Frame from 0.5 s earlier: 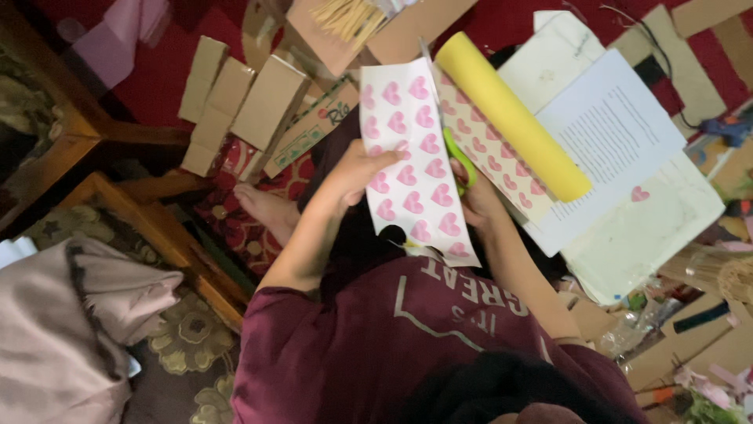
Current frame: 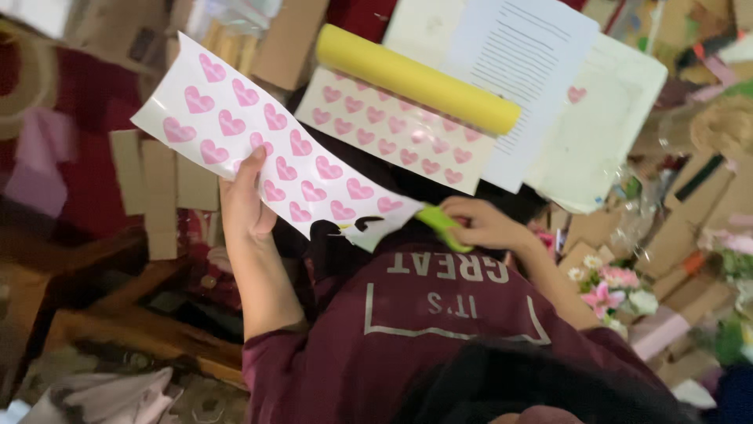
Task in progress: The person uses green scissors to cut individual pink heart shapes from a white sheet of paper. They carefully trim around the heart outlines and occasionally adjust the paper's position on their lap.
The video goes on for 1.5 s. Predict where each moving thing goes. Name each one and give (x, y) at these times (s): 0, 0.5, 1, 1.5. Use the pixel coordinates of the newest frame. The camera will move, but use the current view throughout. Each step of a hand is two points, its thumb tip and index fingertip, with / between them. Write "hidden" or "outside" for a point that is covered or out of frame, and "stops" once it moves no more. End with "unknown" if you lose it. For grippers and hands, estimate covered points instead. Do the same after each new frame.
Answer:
white sheet with pink hearts: (273, 157) (325, 130) (279, 82) (281, 95)
green-handled scissors: (424, 212) (603, 122) (593, 124) (593, 124)
left hand: (263, 146)/(250, 129) (310, 125)/(310, 111) (276, 78)/(259, 75) (271, 77)/(263, 78)
right hand: (446, 232)/(442, 230) (583, 148)/(592, 184) (543, 138)/(563, 118) (451, 136)/(461, 102)

